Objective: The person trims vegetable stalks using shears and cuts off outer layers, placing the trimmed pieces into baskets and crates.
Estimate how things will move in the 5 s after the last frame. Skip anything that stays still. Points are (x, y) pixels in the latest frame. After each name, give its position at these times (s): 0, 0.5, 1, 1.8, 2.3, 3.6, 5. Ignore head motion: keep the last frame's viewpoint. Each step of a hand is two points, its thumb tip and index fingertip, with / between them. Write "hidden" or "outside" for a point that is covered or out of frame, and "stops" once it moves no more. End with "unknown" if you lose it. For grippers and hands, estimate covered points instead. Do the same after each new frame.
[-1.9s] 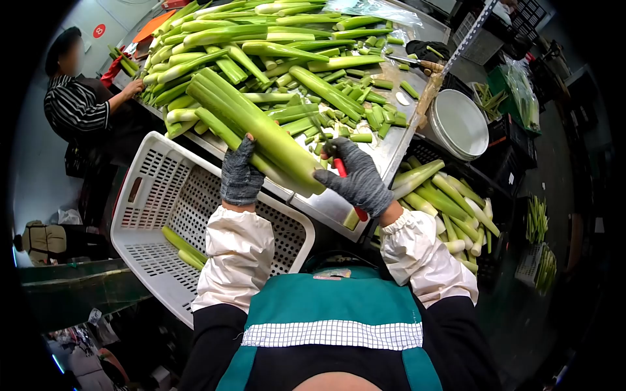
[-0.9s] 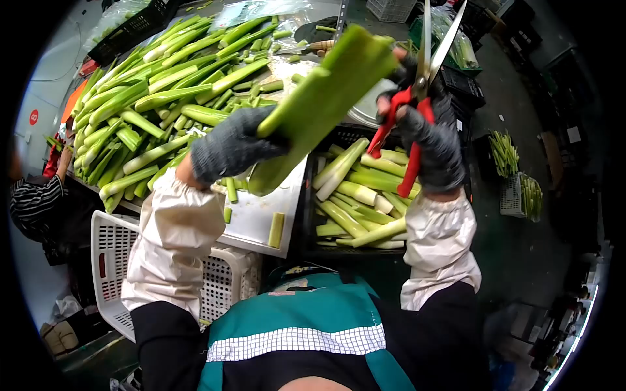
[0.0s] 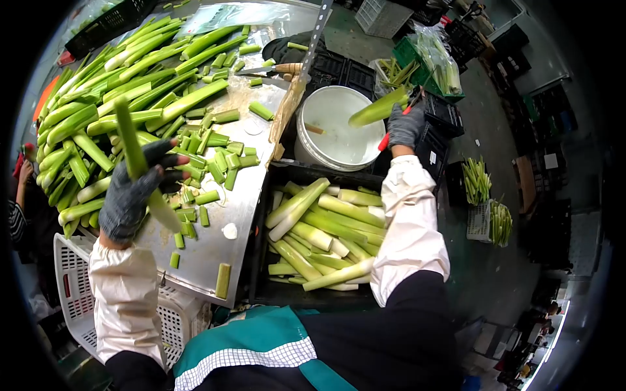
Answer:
red-handled shears: (406, 110) (414, 109) (491, 125) (81, 222) (120, 214) (134, 214) (287, 271)
wide green outer stalk layer: (379, 108) (382, 98) (341, 153) (110, 244) (123, 225) (129, 223) hidden
slim green stalk with white base: (140, 171) (111, 185) (100, 205) (114, 246) (116, 236) (123, 235) hidden
left hand: (159, 165)/(169, 140) (124, 174)/(135, 151) (116, 208)/(120, 175) (124, 248)/(116, 225) (129, 246)/(126, 230) (136, 244)/(131, 229) (226, 137)/(227, 113)
right hand: (397, 102)/(412, 98) (407, 98)/(422, 91) (440, 131)/(454, 89) (93, 248)/(79, 220) (130, 233)/(113, 211) (149, 219)/(132, 199) (275, 280)/(275, 265)

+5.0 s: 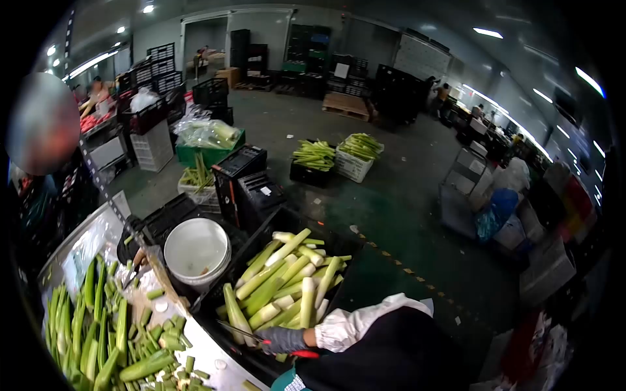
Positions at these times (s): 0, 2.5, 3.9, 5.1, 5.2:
red-handled shears: (262, 340) (347, 307) (303, 353) (341, 320) (341, 319)
left hand: (148, 309)/(137, 300) (184, 360)/(167, 347) unknown
right hand: (264, 351)/(254, 346) (341, 307)/(336, 310) (310, 366)/(290, 354) (346, 338)/(332, 323) (346, 337)/(332, 323)

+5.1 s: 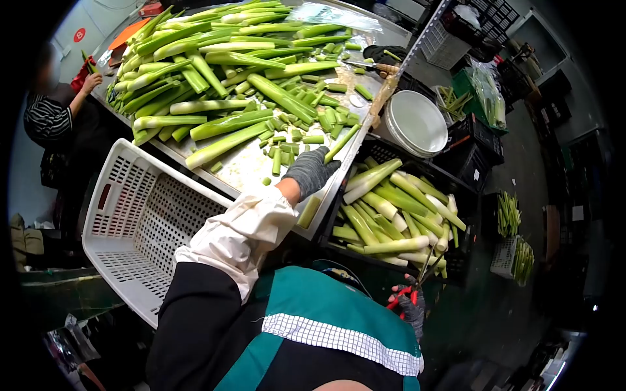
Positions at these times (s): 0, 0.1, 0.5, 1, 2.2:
red-handled shears: (416, 285) (417, 286) (365, 239) (308, 195) (416, 263)
slim green stalk with white base: (325, 159) (328, 157) (242, 157) (202, 187) (331, 170)
left hand: (337, 163)/(326, 160) (342, 161)/(332, 165) (257, 130)/(262, 139) (203, 156)/(214, 160) (341, 173)/(324, 163)
right hand: (399, 296)/(408, 277) (400, 295)/(408, 277) (361, 251)/(358, 234) (295, 199)/(302, 195) (408, 270)/(407, 258)

